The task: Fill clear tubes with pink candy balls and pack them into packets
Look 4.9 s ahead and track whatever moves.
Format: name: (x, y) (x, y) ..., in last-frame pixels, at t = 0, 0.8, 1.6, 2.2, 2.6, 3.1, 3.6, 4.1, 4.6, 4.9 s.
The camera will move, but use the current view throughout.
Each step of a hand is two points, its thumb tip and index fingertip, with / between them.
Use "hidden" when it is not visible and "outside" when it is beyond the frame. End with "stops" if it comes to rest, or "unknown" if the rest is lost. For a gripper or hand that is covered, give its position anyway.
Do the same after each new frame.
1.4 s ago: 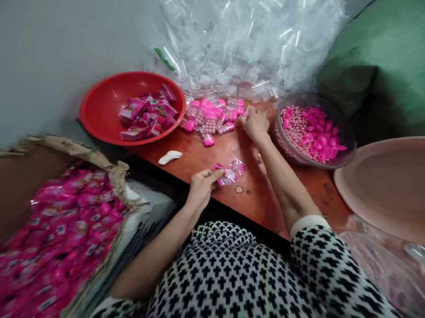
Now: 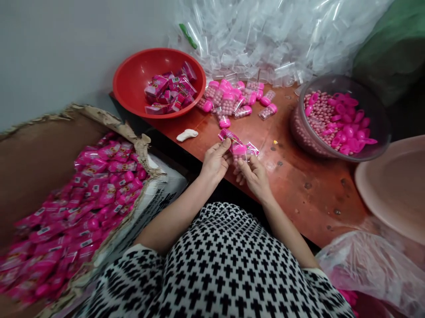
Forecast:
clear candy tube with pink cap: (239, 155) (245, 152) (243, 151) (241, 152) (213, 148) hidden hidden hidden hidden hidden
pink printed packet: (228, 139) (242, 136) (237, 138) (236, 139) (208, 146) hidden hidden hidden hidden hidden
clear candy tube with pink cap: (268, 111) (268, 111) (268, 111) (268, 111) (268, 111) (268, 111) (268, 111) (268, 111) (268, 111) (256, 145)
pink printed packet: hidden hidden hidden hidden hidden (250, 154) (254, 152) (243, 155) (229, 149) (227, 146)
left hand: (234, 137)/(230, 143) (250, 146)/(243, 151) (249, 145)/(242, 153) (248, 149)/(241, 156) (215, 155)/(217, 156) (246, 159)/(247, 148) (249, 156)/(251, 150) (250, 155)/(244, 159) (228, 141)/(226, 145) (228, 140)/(225, 144)
right hand: (238, 159)/(238, 162) (241, 158)/(241, 162) (242, 157)/(244, 159) (246, 161)/(243, 155) (238, 159)/(242, 156) (269, 152)/(268, 158) (258, 151)/(262, 147) (255, 129)/(257, 133) (263, 114)/(268, 116) (256, 149)/(264, 147)

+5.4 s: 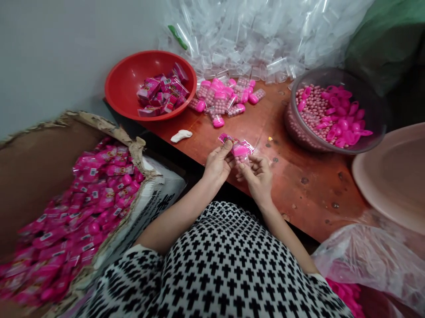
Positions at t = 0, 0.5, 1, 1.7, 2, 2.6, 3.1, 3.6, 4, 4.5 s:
clear candy tube with pink cap: (242, 156) (243, 155) (242, 153) (243, 150) (242, 154) (244, 154) (225, 144) hidden hidden hidden
pink printed packet: (227, 142) (234, 136) (235, 135) (236, 135) (237, 140) (239, 146) (218, 141) hidden hidden hidden
pink printed packet: hidden hidden hidden hidden hidden hidden hidden (247, 150) (246, 150) (236, 155)
left hand: (233, 138)/(231, 145) (244, 141)/(239, 149) (246, 141)/(239, 148) (251, 144)/(242, 151) (250, 149)/(241, 157) (252, 156)/(245, 161) (225, 149)/(226, 153) (243, 157)/(243, 148) (241, 153)/(245, 149) (239, 151)/(238, 156)
right hand: (240, 163)/(249, 159) (240, 162)/(250, 156) (238, 160)/(248, 154) (241, 160)/(250, 154) (242, 162)/(250, 156) (244, 164)/(253, 159) (243, 159)/(248, 157) (262, 152)/(264, 157) (255, 148)/(260, 147) (240, 150)/(251, 141)

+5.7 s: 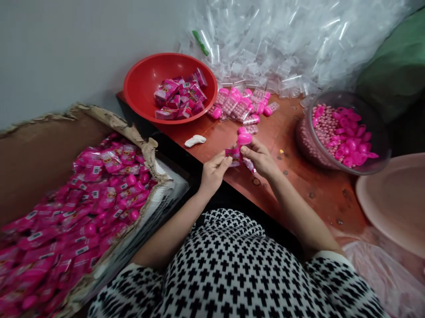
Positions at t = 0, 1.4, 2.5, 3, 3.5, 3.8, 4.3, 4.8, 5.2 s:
clear candy tube with pink cap: (245, 145) (276, 165) (278, 171) (262, 180) (263, 175) (264, 175) (265, 171) (268, 172) (271, 171)
pink printed packet: (233, 155) (246, 157) (242, 157) (246, 157) (253, 156) (259, 153) (267, 151) (269, 152) (272, 153)
left hand: (233, 156)/(236, 161) (248, 157)/(247, 160) (244, 154)/(242, 157) (248, 153)/(248, 157) (263, 154)/(257, 157) (274, 160)/(263, 160) (280, 162)/(268, 162) (278, 167)/(269, 168) (282, 166)/(272, 170)
right hand: (239, 148)/(237, 143) (269, 159)/(274, 156) (276, 175)/(281, 178) (261, 182)/(268, 184) (262, 179)/(268, 180) (263, 177)/(267, 178) (263, 176)/(268, 178) (267, 176)/(269, 177) (271, 175)/(272, 177)

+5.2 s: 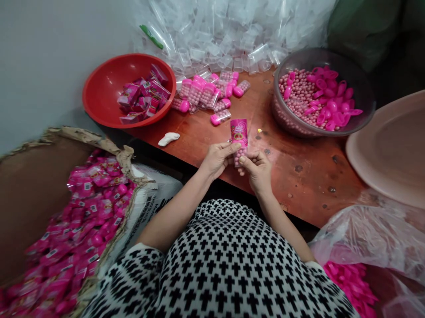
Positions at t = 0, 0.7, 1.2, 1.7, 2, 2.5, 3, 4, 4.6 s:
clear candy tube with pink cap: (240, 153) (238, 154) (241, 152) (238, 154) (234, 151) (49, 174) hidden hidden hidden
pink printed packet: (239, 133) (241, 139) (240, 142) (236, 143) (232, 144) (46, 174) hidden hidden hidden
pink printed packet: hidden hidden hidden hidden hidden (230, 147) (230, 147) (234, 146) (199, 148)
left hand: (245, 145)/(242, 151) (247, 151)/(242, 156) (246, 153)/(241, 157) (240, 147)/(238, 153) (242, 154)/(240, 160) (145, 145)/(154, 130) (195, 140)/(183, 126) (235, 149)/(234, 140) (202, 142)/(200, 149)
right hand: (239, 156)/(246, 158) (238, 160)/(243, 161) (240, 159)/(246, 160) (240, 162)/(243, 158) (239, 155)/(244, 157) (254, 143)/(255, 146) (250, 147)/(252, 151) (235, 143)/(242, 136) (224, 118)/(220, 113)

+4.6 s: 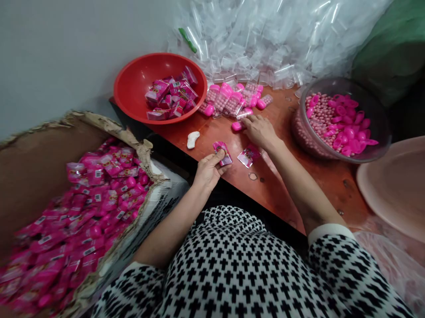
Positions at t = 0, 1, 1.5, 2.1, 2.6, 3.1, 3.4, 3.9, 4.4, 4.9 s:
clear candy tube with pink cap: (241, 125) (243, 161) (246, 159) (247, 155) (107, 159) hidden hidden hidden hidden hidden
pink printed packet: (222, 154) (233, 139) (243, 139) (244, 143) (100, 158) hidden hidden hidden hidden hidden
clear candy tube with pink cap: (264, 102) (264, 102) (264, 102) (264, 102) (264, 102) (264, 102) (264, 102) (264, 102) (266, 107) (262, 143)
pink printed packet: hidden hidden hidden hidden (251, 156) (251, 156) (260, 151) (243, 154) (231, 145) (231, 149)
left hand: (226, 148)/(223, 155) (238, 138)/(234, 148) (253, 146)/(244, 155) (254, 152)/(249, 156) (135, 148)/(170, 134) (248, 157)/(249, 152) (254, 158)/(256, 149) (247, 152)/(241, 156) (234, 140)/(224, 151) (235, 141)/(229, 151)
right hand: (246, 128)/(242, 122) (243, 165)/(239, 166) (248, 163)/(243, 167) (252, 163)/(254, 157) (265, 154)/(262, 159) (268, 155)/(267, 162) (260, 151)/(264, 146) (263, 123)/(257, 119) (263, 112)/(264, 112) (256, 146)/(261, 143)

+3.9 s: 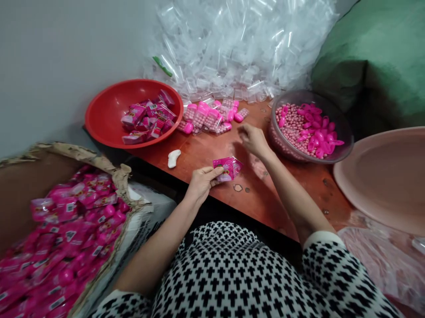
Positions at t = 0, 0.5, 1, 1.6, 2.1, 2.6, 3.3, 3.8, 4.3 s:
clear candy tube with pink cap: (241, 115) (242, 120) (242, 154) (228, 180) (230, 178) (230, 178) (235, 175) stops
pink printed packet: (223, 169) (211, 161) (211, 165) (213, 165) (214, 161) (216, 163) (226, 158) (231, 160) (232, 160)
left hand: (227, 167)/(223, 170) (213, 156)/(206, 167) (214, 157)/(210, 167) (213, 154)/(210, 163) (215, 154)/(212, 161) (218, 154)/(214, 162) (232, 161)/(227, 166) (240, 170)/(235, 175) (241, 172)/(235, 178)
right hand: (241, 135)/(236, 132) (241, 125)/(242, 124) (237, 158)/(243, 155) (221, 184)/(226, 186) (223, 179)/(228, 182) (223, 180)/(228, 184) (227, 177)/(231, 180) (231, 179)/(231, 182) (230, 181)/(230, 184)

